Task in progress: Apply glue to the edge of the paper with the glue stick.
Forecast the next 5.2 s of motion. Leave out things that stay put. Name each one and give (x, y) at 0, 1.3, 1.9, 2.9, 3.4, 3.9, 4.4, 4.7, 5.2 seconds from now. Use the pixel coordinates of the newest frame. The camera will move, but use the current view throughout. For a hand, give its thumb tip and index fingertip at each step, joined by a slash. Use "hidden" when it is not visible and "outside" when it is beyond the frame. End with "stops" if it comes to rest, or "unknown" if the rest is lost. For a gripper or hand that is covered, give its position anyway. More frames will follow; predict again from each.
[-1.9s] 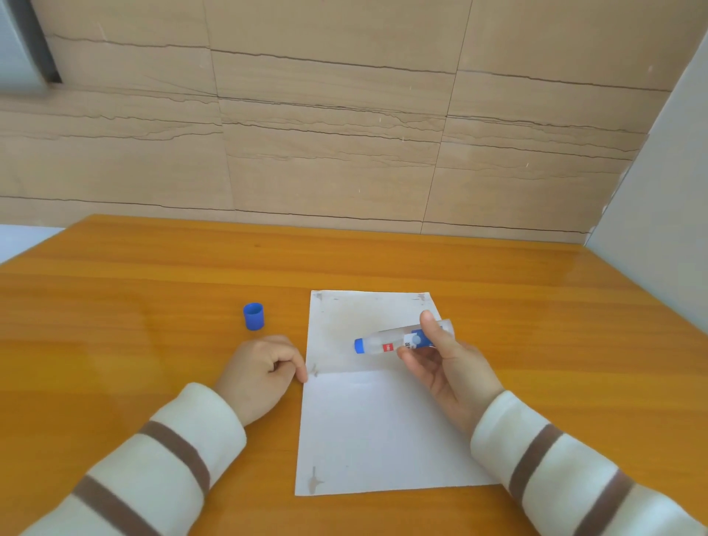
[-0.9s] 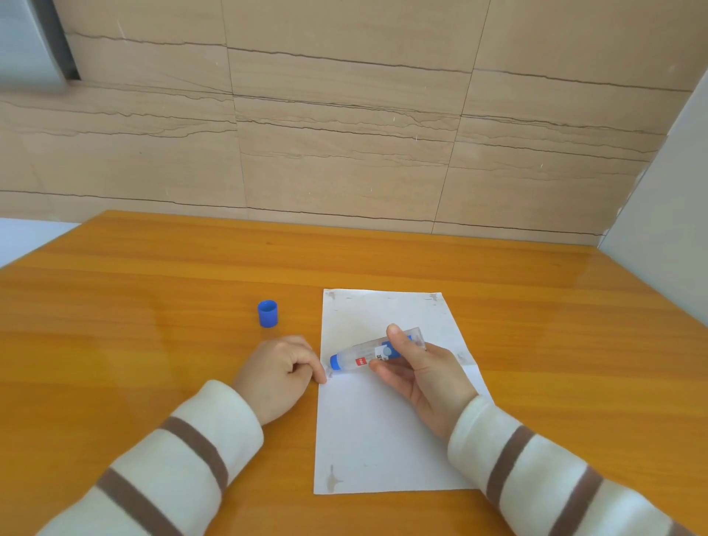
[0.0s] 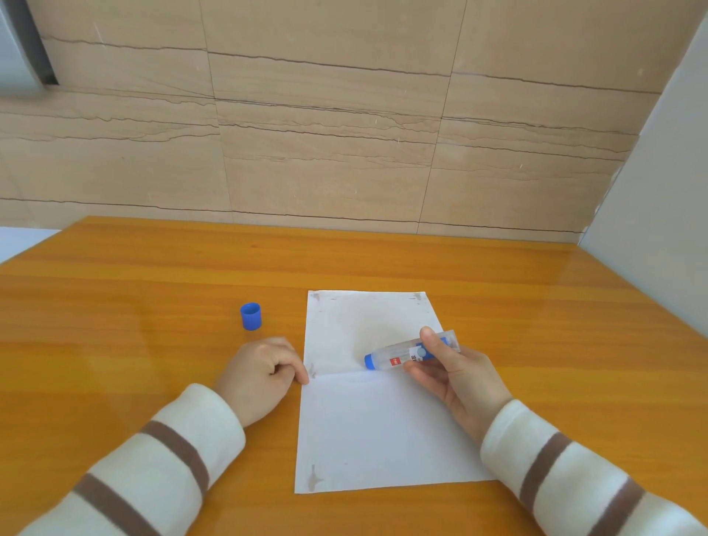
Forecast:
clear glue stick with blue tip: (412, 351) (492, 358) (510, 354) (375, 375) (361, 379) (357, 379) (386, 381) (404, 380) (433, 380)
right hand: (422, 331)/(411, 343) (507, 338)/(498, 348) (532, 333)/(517, 347) (389, 355)/(371, 364) (376, 359)/(359, 369) (373, 359)/(357, 370) (396, 369)/(385, 374) (416, 368)/(403, 373) (448, 367)/(431, 371)

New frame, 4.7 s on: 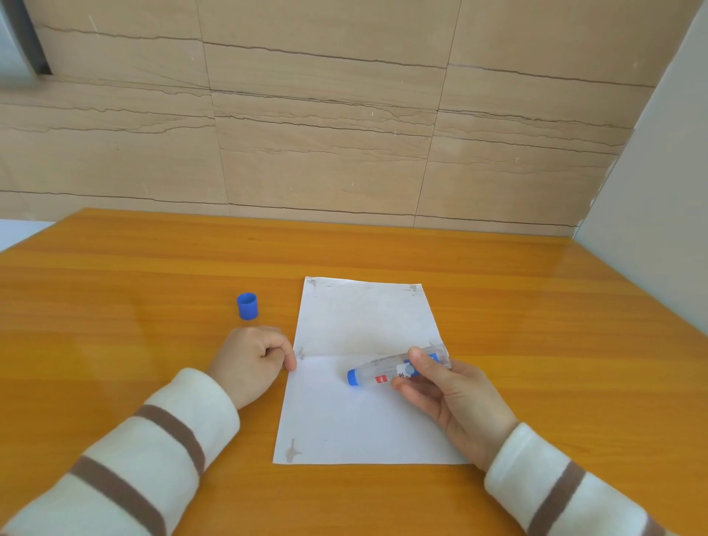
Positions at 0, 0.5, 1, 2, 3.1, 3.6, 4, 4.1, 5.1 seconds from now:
clear glue stick with blue tip: (398, 367) (427, 367) (466, 369) (497, 361) (354, 387) (375, 387) (404, 387) (410, 388) (471, 385)
left hand: (270, 350)/(295, 369) (271, 352)/(294, 369) (271, 365)/(295, 380) (296, 388)/(306, 375) (296, 383)/(304, 376) (293, 379)/(303, 375) (293, 380)/(303, 376) (293, 382)/(303, 378) (301, 396)/(314, 394)
right hand: (410, 354)/(398, 360) (441, 353)/(425, 359) (480, 353)/(464, 359) (516, 345)/(497, 353) (370, 370)/(353, 372) (388, 373)/(374, 374) (419, 373)/(402, 374) (426, 372)/(408, 374) (493, 370)/(468, 371)

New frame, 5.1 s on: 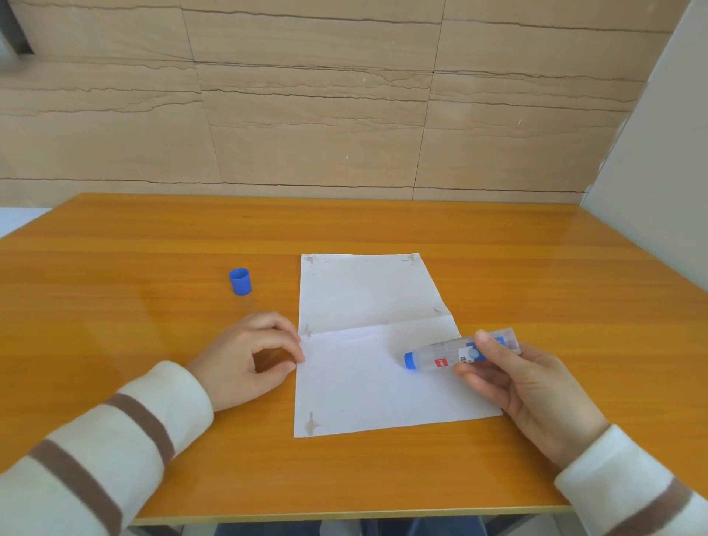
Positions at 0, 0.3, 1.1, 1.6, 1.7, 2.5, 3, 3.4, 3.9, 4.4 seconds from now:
clear glue stick with blue tip: (461, 350) (489, 351) (512, 336) (392, 363) (379, 368) (385, 372) (425, 367) (454, 365) (488, 368) (520, 371)
left hand: (293, 366)/(305, 364) (293, 365)/(305, 365) (293, 365)/(304, 362) (299, 368)/(302, 362) (300, 370)/(304, 361) (300, 366)/(304, 361) (297, 363)/(304, 362) (300, 360)/(305, 363) (304, 357)/(303, 361) (305, 356)/(303, 361)
right hand: (481, 335)/(460, 338) (508, 337)/(489, 340) (540, 321)/(516, 330) (414, 348)/(395, 354) (399, 354)/(378, 359) (401, 355)/(384, 355) (442, 350)/(424, 351) (473, 349)/(453, 353) (509, 352)/(485, 358) (544, 355)/(517, 361)

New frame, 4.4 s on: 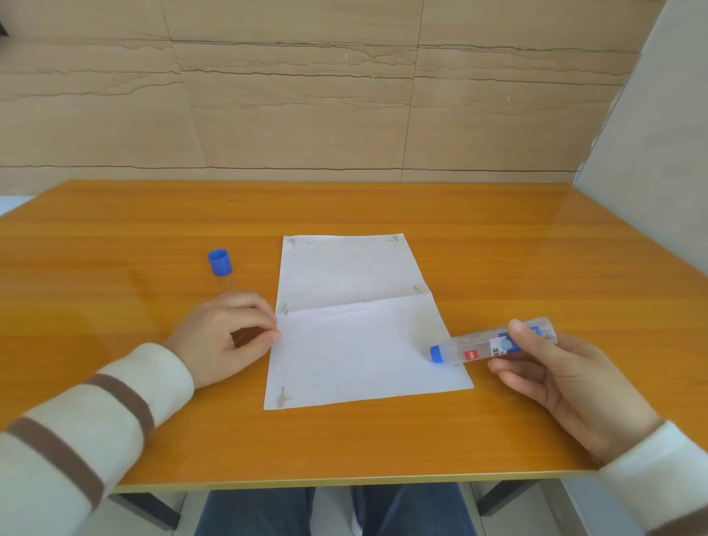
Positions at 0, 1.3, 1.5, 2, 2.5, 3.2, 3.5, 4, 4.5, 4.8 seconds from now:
clear glue stick with blue tip: (492, 344) (358, 347) (342, 355) (329, 357) (358, 353) (430, 354) (454, 353) (500, 353) (500, 343) (466, 281)
left hand: (277, 331)/(278, 338) (275, 337)/(279, 340) (277, 340)/(279, 343) (276, 354)/(279, 352) (278, 350)/(281, 351) (278, 351)/(280, 351) (278, 350)/(280, 352) (278, 349)/(279, 353) (279, 351)/(283, 346) (275, 328)/(281, 307)
right hand: (513, 326)/(491, 335) (370, 326)/(358, 332) (350, 333)/(343, 337) (336, 334)/(329, 338) (367, 331)/(357, 336) (446, 337)/(426, 342) (473, 338)/(451, 344) (520, 342)/(495, 350) (525, 329)/(501, 343) (509, 262)/(487, 273)

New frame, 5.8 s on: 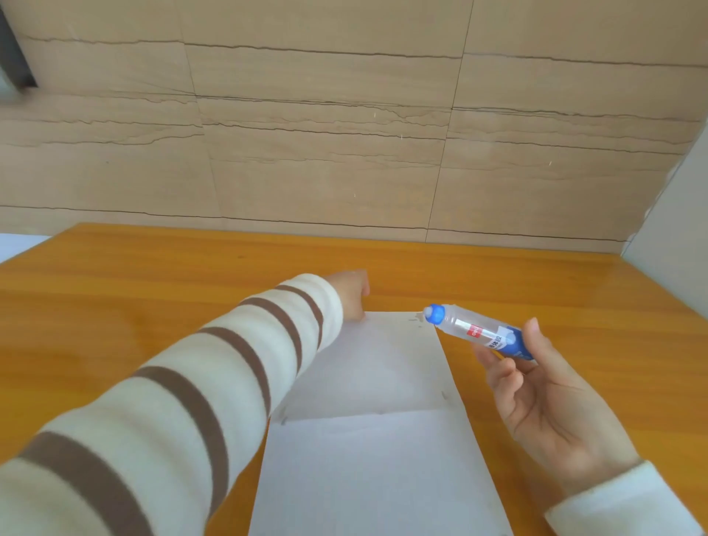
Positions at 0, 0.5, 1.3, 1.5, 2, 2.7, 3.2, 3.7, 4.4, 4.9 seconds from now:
clear glue stick with blue tip: (480, 330) (490, 329) (491, 327) (491, 329) (451, 331) (321, 308) (310, 309) (331, 308) (403, 313) (432, 318)
white sheet of paper: (367, 414) (382, 427) (373, 399) (377, 396) (387, 398) stops
left hand: (362, 315)/(364, 293) (356, 321)/(348, 310) (261, 312)/(261, 311) (241, 341)/(244, 333) (247, 365)/(250, 358) (253, 353)/(266, 353) (252, 357)/(263, 362) stops
right hand: (528, 322)/(484, 317) (539, 321)/(496, 316) (542, 315)/(511, 315) (541, 315)/(516, 321) (485, 311)/(476, 326) (327, 292)/(328, 302) (313, 293)/(316, 303) (337, 292)/(338, 302) (413, 291)/(413, 303) (441, 299)/(441, 311)

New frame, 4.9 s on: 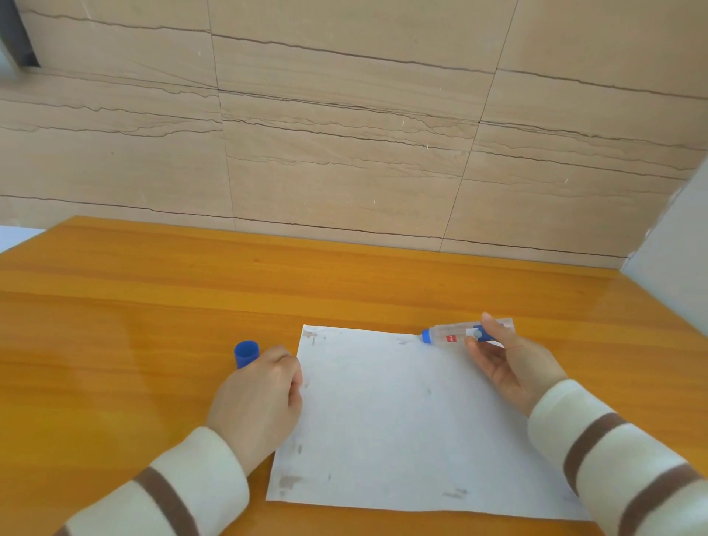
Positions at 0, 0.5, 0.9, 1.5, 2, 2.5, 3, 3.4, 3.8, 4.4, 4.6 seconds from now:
clear glue stick with blue tip: (467, 333) (530, 323) (533, 340) (558, 348) (494, 338) (352, 368) (350, 370) (388, 361) (474, 367) (489, 385) (503, 385)
left hand: (295, 371)/(300, 377) (292, 376)/(298, 385) (291, 378)/(295, 387) (292, 378)/(297, 385) (290, 383)/(290, 390) (287, 391)/(285, 400) (289, 389)/(285, 397) (288, 392)/(289, 398) (286, 391)/(291, 400) stops
right hand: (478, 314)/(474, 325) (551, 304)/(542, 316) (550, 320)/(549, 331) (575, 328)/(585, 347) (516, 318)/(505, 332) (365, 346)/(358, 361) (363, 347)/(354, 361) (406, 337)/(397, 351) (493, 342)/(482, 357) (504, 362)/(491, 374) (521, 361)/(508, 375)

